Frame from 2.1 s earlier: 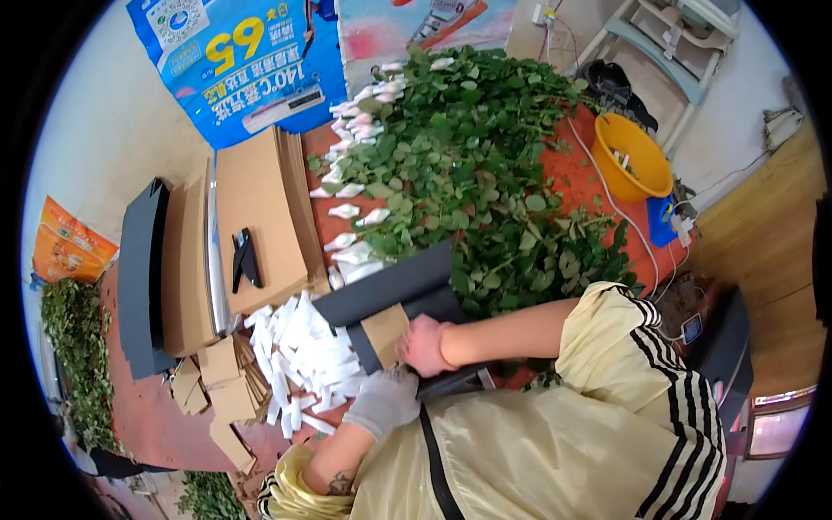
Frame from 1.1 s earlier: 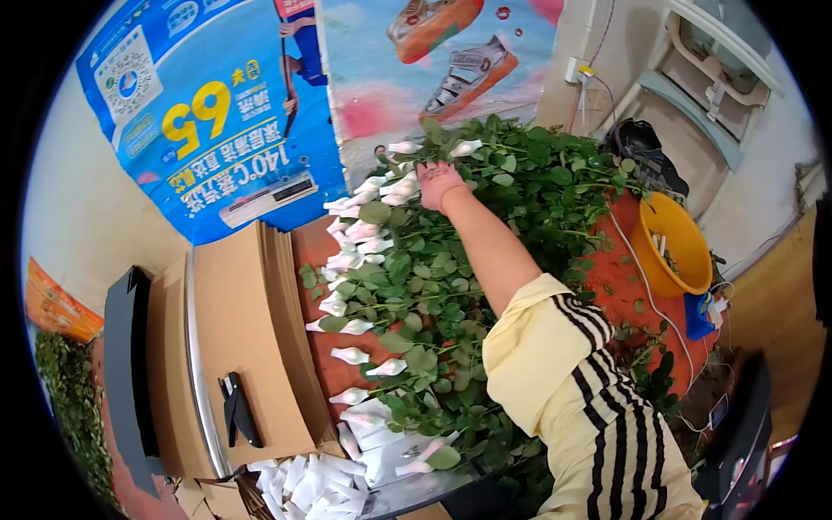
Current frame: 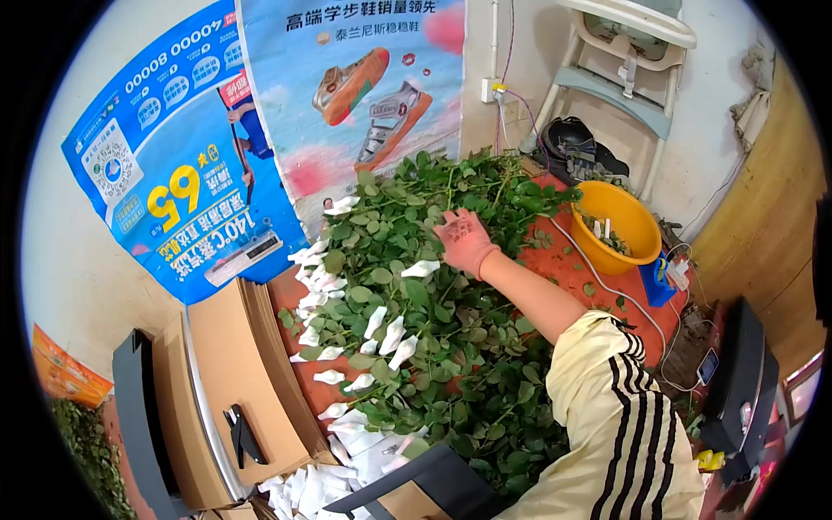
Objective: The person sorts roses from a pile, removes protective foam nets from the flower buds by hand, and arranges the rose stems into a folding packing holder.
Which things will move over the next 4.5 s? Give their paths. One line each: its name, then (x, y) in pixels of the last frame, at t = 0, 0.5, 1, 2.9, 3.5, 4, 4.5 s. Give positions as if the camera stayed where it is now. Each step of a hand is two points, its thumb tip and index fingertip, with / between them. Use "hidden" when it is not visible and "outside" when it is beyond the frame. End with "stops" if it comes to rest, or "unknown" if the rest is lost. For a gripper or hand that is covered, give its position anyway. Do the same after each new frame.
small bunch of roses with foam-netted pink buds: (449, 260) (460, 276) (589, 149) (694, 228) (694, 239) (643, 246) (627, 257)
single rose with white foam net: hidden hidden hidden (403, 309) (350, 219) (398, 304) (354, 155)

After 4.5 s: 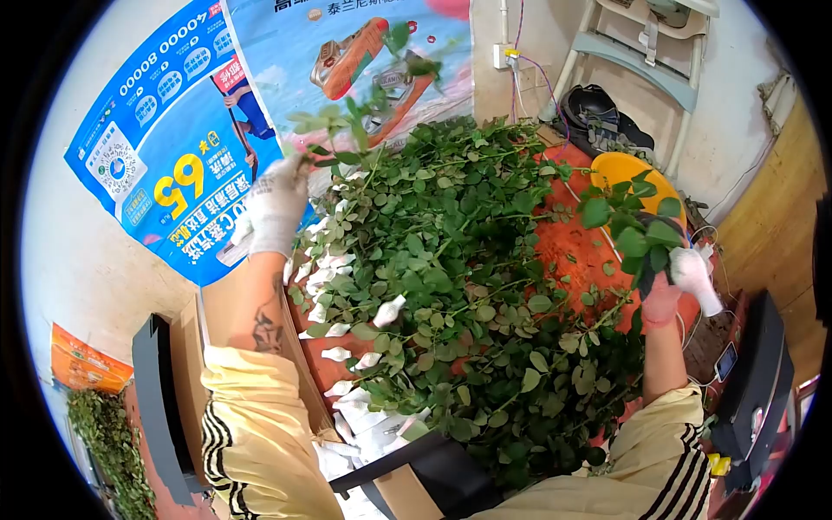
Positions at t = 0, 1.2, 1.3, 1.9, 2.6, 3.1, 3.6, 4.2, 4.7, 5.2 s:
small bunch of roses with foam-netted pink buds: (646, 240) (531, 91) (624, 56) (637, 82) (697, 68) (593, 168) (614, 196) (586, 214) (441, 244) (428, 260)
left hand: (309, 171)/(306, 160) (343, 283)/(339, 265) (339, 302)/(335, 276) (342, 325)/(344, 315) (373, 365)/(373, 350) (355, 278)/(352, 252) (364, 290)/(353, 271) (366, 327)/(349, 325) (367, 290)/(381, 268) (345, 303)/(359, 289)
right hand: (657, 249)/(665, 219) (559, 94)/(560, 78) (642, 54)/(641, 44) (653, 76)/(655, 61) (722, 69)/(721, 37) (607, 178)/(616, 125) (613, 208)/(628, 159) (598, 220)/(600, 170) (435, 262)/(408, 226) (435, 281)/(395, 240)

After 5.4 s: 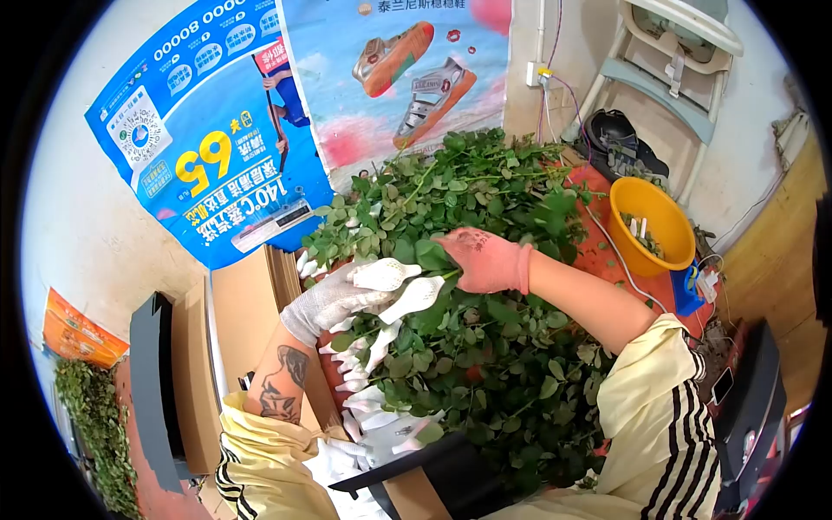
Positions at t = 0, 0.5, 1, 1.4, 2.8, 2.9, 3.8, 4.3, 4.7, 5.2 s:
small bunch of roses with foam-netted pink buds: (462, 264) (534, 169) (652, 119) (661, 136) (701, 147) (728, 157) (630, 247) (642, 251) (658, 256) (641, 262)
single long-stemmed rose with foam net: (413, 322) (431, 306) (429, 298) (441, 298) (444, 326) (444, 326) (444, 326) (434, 331) (402, 241) (427, 265)
left hand: (393, 299)/(409, 271) (395, 348)/(385, 327) (370, 326)/(363, 314) (386, 336)/(377, 315) (395, 358)/(396, 350) (395, 356)/(397, 344) (408, 351)/(404, 328) (402, 351)/(389, 333) (325, 249)/(321, 249) (363, 323)/(360, 318)
right hand: (461, 277)/(439, 241) (555, 160)/(555, 129) (673, 110)/(670, 99) (690, 131)/(687, 105) (734, 92)/(729, 96) (769, 109)/(766, 108) (634, 276)/(647, 235) (644, 288)/(660, 247) (652, 296)/(668, 257) (643, 299)/(658, 257)

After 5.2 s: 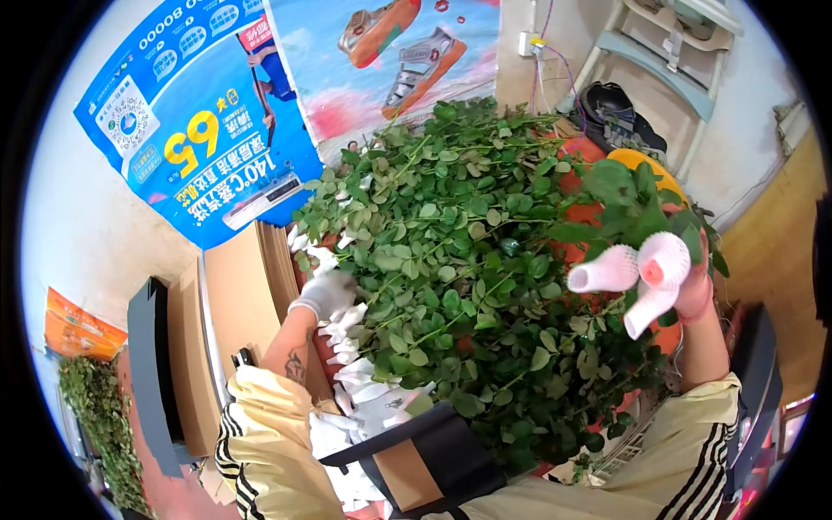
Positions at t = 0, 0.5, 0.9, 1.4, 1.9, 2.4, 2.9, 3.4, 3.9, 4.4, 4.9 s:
small bunch of roses with foam-netted pink buds: (633, 227) (634, 273) (631, 257) (632, 258) (649, 226) (632, 238) (531, 421) (456, 434) (446, 455) (452, 446) (451, 444)
left hand: (351, 294)/(349, 289) (369, 231)/(363, 215) (362, 240)/(367, 228) (371, 242)/(363, 233) (340, 243)/(338, 237) (357, 275)/(352, 260) (299, 508)/(291, 483) outside/(423, 516) (391, 505)/(381, 488) (403, 497)/(395, 484) (400, 496)/(395, 484)
right hand: (636, 267)/(651, 223) (618, 271)/(630, 229) (604, 276)/(614, 234) (602, 273)/(610, 236) (633, 268)/(647, 228) (643, 264)/(654, 232) (554, 495)/(542, 469) (462, 467)/(451, 453) (459, 500)/(444, 480) (445, 492)/(432, 486) (447, 492)/(442, 477)

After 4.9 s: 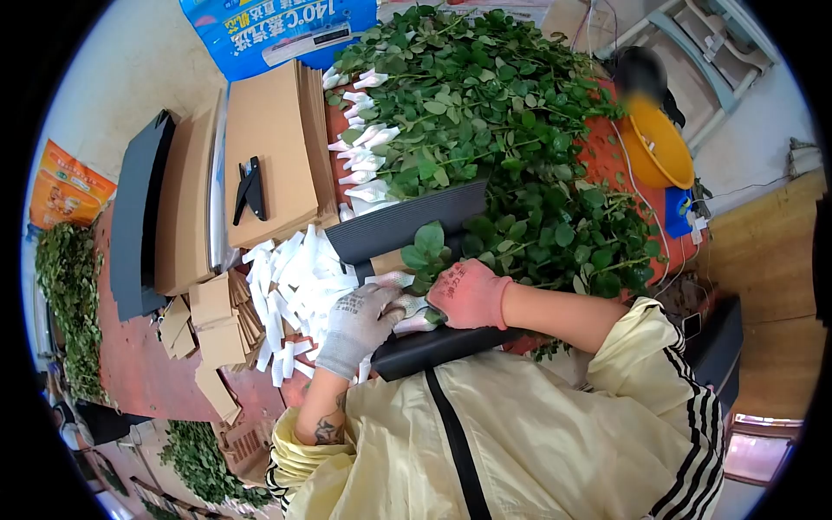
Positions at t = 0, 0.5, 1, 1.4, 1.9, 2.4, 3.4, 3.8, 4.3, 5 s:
large bunch of leafy roses with white foam nets: hidden hidden hidden hidden hidden (448, 109) (427, 142) (429, 75) (490, 26) (516, 56)
left hand: (402, 309)/(398, 295) (401, 311)/(398, 302) (389, 340)/(383, 324) (413, 342)/(405, 314) (441, 355)/(418, 310) (441, 327)/(405, 279) (434, 321)/(403, 280) (434, 317)/(404, 279) (466, 183)/(447, 147) (534, 32)/(537, 31)
right hand: (451, 317)/(448, 298) (435, 327)/(424, 310) (442, 308)/(433, 291) (438, 301)/(427, 293) (427, 275)/(418, 264) (452, 203)/(434, 176) (427, 159)/(409, 127) (441, 80)/(430, 53) (504, 27)/(507, 1) (522, 84)/(546, 45)

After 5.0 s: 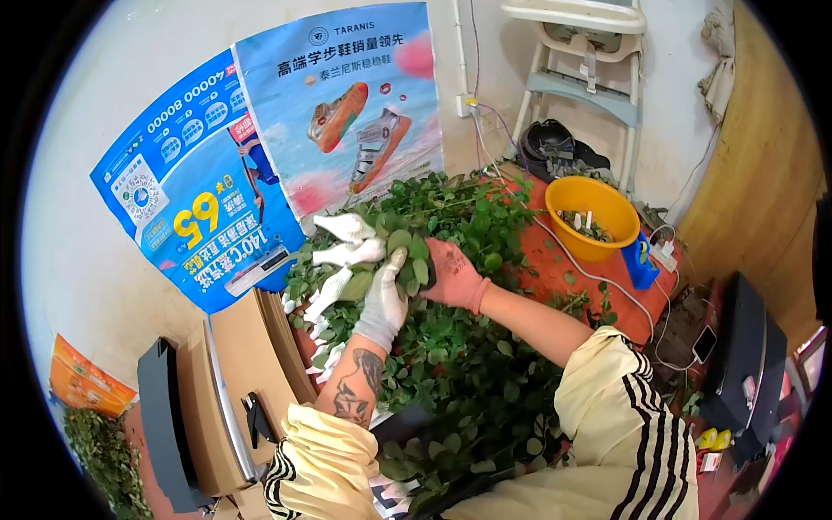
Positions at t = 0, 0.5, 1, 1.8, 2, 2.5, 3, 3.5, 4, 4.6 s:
large bunch of leafy roses with white foam nets: (410, 256) (446, 195) (457, 237) (640, 151) (684, 142) (462, 118) (363, 223) stops
left hand: (398, 253)/(405, 243) (428, 252)/(398, 215) (436, 256)/(440, 240) (403, 309)/(388, 287) (403, 309)/(390, 288) (388, 324)/(386, 309) (280, 405)/(273, 390) (308, 405)/(296, 390) stops
right hand: (418, 291)/(425, 238) (455, 219)/(454, 185) (456, 246)/(452, 220) (650, 138)/(640, 126) (707, 126)/(696, 115) (466, 126)/(455, 98) (357, 301)/(352, 287) (373, 333)/(356, 301) (365, 335)/(347, 303) (354, 345)/(335, 319)

